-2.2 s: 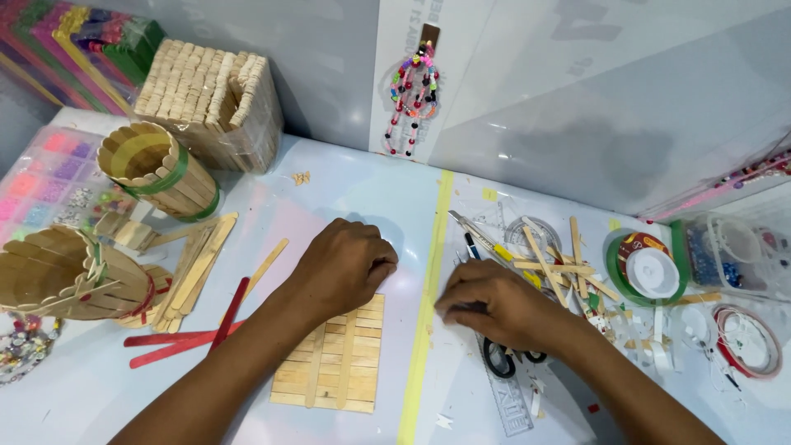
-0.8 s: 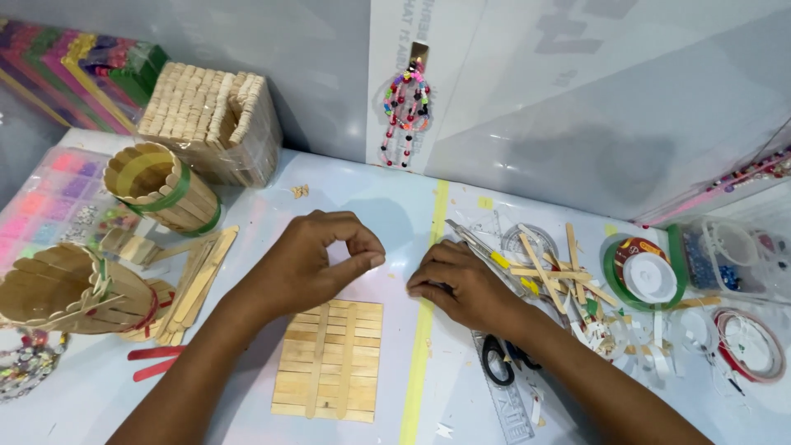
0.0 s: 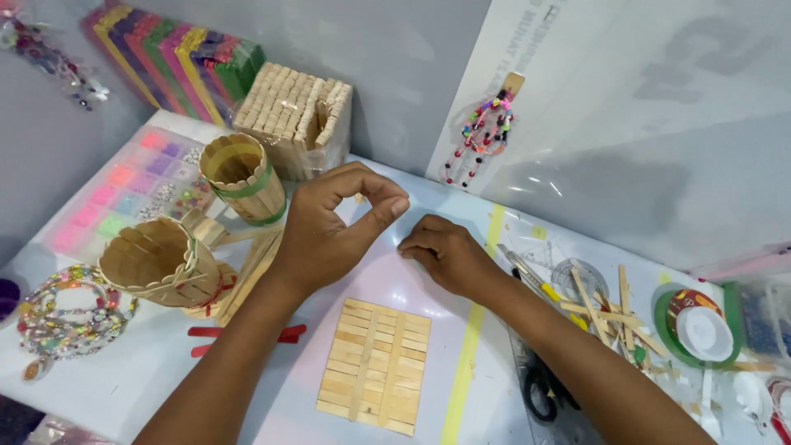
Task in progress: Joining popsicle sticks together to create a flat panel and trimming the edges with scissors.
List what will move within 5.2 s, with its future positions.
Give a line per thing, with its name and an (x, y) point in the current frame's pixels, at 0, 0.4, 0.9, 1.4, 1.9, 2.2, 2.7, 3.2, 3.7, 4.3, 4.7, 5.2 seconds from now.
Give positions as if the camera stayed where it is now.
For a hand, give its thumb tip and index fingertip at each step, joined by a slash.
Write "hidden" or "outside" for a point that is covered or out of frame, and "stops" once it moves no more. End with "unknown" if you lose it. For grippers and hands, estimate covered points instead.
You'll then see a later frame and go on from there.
left hand: (405, 200)/(405, 197) (394, 196)/(394, 194) (386, 194)/(389, 193) (405, 218)/(406, 215) (463, 333)/(459, 344) (455, 336)/(455, 348) (460, 365)/(454, 375) (494, 410)/(477, 415) (417, 265)/(422, 258) (395, 234)/(400, 230) (363, 184)/(369, 179) (342, 171)/(347, 161)
right hand: (407, 249)/(399, 250) (376, 206)/(378, 203) (381, 200)/(383, 190) (415, 208)/(405, 200) (492, 363)/(482, 353) (478, 368)/(471, 362) (486, 356)/(484, 352) (430, 256)/(424, 257) (523, 223)/(517, 213) (502, 217)/(499, 211) (489, 218)/(481, 211) (385, 221)/(375, 219)

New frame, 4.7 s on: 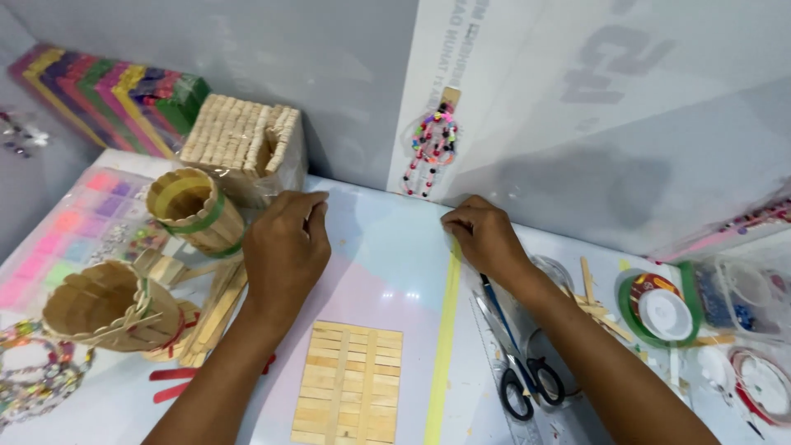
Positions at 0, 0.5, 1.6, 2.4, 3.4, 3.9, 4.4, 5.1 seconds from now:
square popsicle stick panel: (350, 383) (350, 383) (334, 387) (341, 366) (410, 245) stops
left hand: (317, 206)/(322, 200) (292, 196)/(295, 185) (301, 203)/(303, 188) (305, 208)/(310, 195) (382, 250)/(375, 263) (382, 254)/(376, 260) (383, 254)/(377, 259) (377, 247)/(375, 251)
right hand: (451, 225)/(442, 219) (348, 239)/(338, 237) outside/(360, 321) (389, 341)/(386, 340) (440, 255)/(447, 261) (441, 259)/(449, 266) (445, 259)/(448, 263) (441, 263)/(447, 270)

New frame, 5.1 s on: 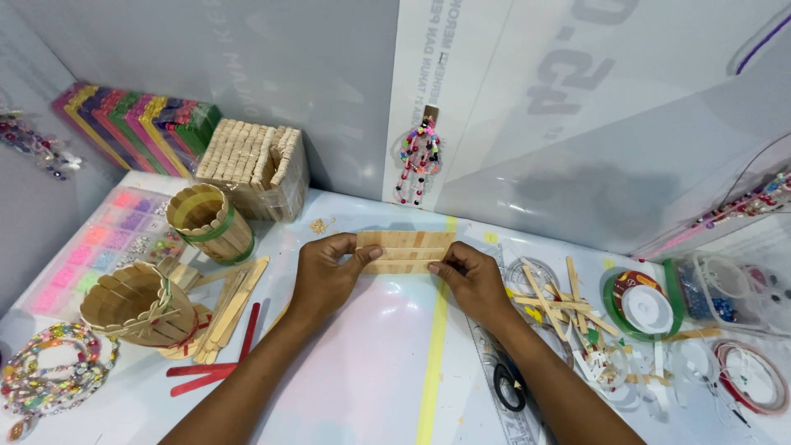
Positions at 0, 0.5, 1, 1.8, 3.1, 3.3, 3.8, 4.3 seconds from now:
square popsicle stick panel: (403, 251) (405, 270) (402, 270) (418, 265) (401, 266) (398, 272) (390, 315) (390, 320)
black-handled scissors: (504, 370) (504, 370) (504, 370) (504, 370) (504, 370) (504, 370) (504, 370) (495, 352)
left hand: (372, 251)/(370, 255) (421, 283)/(402, 283) (394, 274)/(388, 280) (386, 256)/(389, 257) (371, 252)/(372, 250) (369, 256)/(371, 250) (383, 278)/(382, 255) (390, 260)/(392, 248)
right hand: (431, 264)/(436, 271) (424, 275)/(425, 274) (428, 269)/(419, 261) (448, 259)/(438, 256) (436, 263)/(432, 263) (443, 253)/(437, 253) (444, 306)/(433, 299) (476, 359)/(478, 330)

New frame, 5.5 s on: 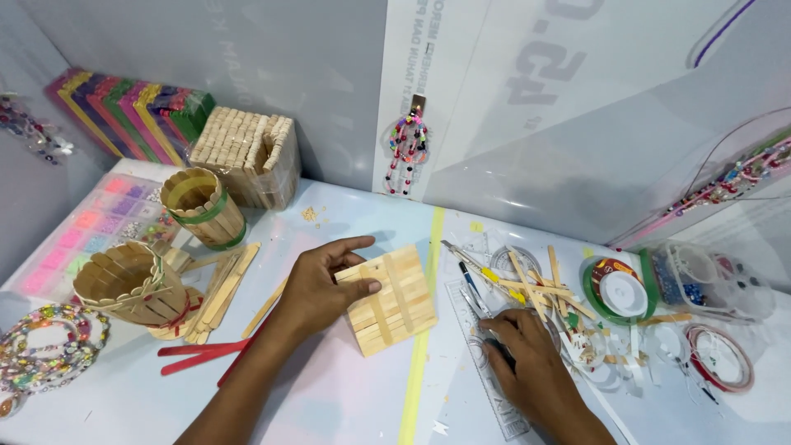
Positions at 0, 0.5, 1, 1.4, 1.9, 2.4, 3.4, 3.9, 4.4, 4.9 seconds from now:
square popsicle stick panel: (387, 299) (390, 318) (404, 364) stops
left hand: (380, 286)/(373, 242) (374, 297)/(371, 276) (315, 265)/(316, 253) (243, 275)/(258, 263) (300, 256)/(312, 237) (309, 250)/(312, 227) (411, 267)/(403, 258) (434, 296)/(429, 268) (431, 298)/(426, 269) (435, 302)/(430, 273)
right hand: (487, 349)/(483, 322) (493, 344)/(485, 317) (497, 345)/(493, 317) (493, 348)/(490, 318) (490, 348)/(487, 319) (489, 347)/(484, 320) (452, 350)/(446, 339) (455, 344)/(445, 335) (450, 347)/(443, 330) (447, 348)/(442, 334)

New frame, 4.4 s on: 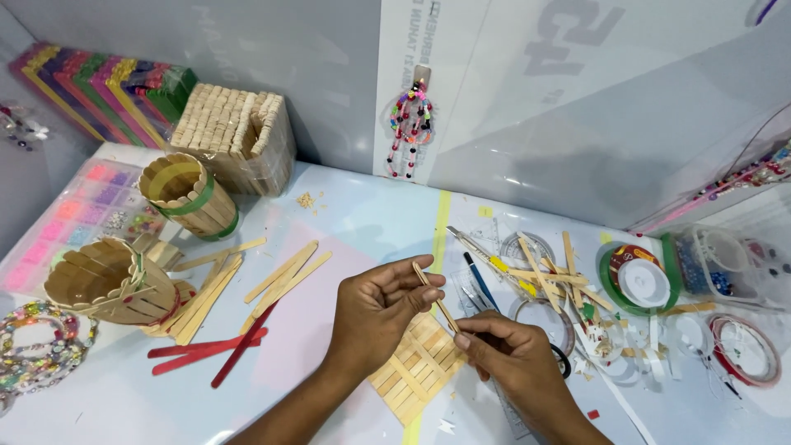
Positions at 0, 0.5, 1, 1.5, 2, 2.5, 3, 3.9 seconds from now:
left hand: (437, 292)/(431, 259) (441, 297)/(436, 264) (445, 302)/(445, 287) (445, 300)/(447, 290) (429, 279)/(429, 277) stops
right hand: (457, 342)/(449, 323) (454, 343)/(448, 327) (453, 345)/(445, 328) (455, 345)/(447, 329) (459, 344)/(449, 328) (459, 343)/(450, 329) (459, 340)/(457, 319) (465, 335)/(466, 331)

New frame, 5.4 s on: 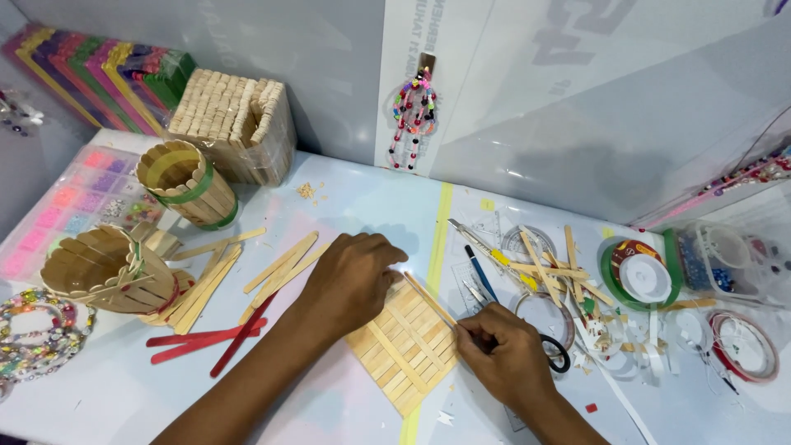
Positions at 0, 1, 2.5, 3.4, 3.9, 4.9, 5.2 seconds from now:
square popsicle stick panel: (402, 349) (407, 350) (408, 350) (405, 350) (409, 346) (433, 330) (462, 318)
plain wooden popsicle stick: (430, 300) (433, 299) (428, 308) (430, 308) (435, 308) (448, 301) (461, 310)
left hand: (391, 274)/(402, 261) (409, 337)/(391, 327) (398, 314)/(391, 292) (408, 299)/(402, 281) (413, 295)/(414, 285) (424, 290)/(426, 286) (427, 305)/(429, 290)
right hand: (457, 333)/(459, 337) (457, 334)/(453, 334) (454, 340)/(452, 333) (453, 340)/(455, 335) (456, 336)/(454, 335) (478, 328)/(473, 317) (497, 332)/(498, 309)

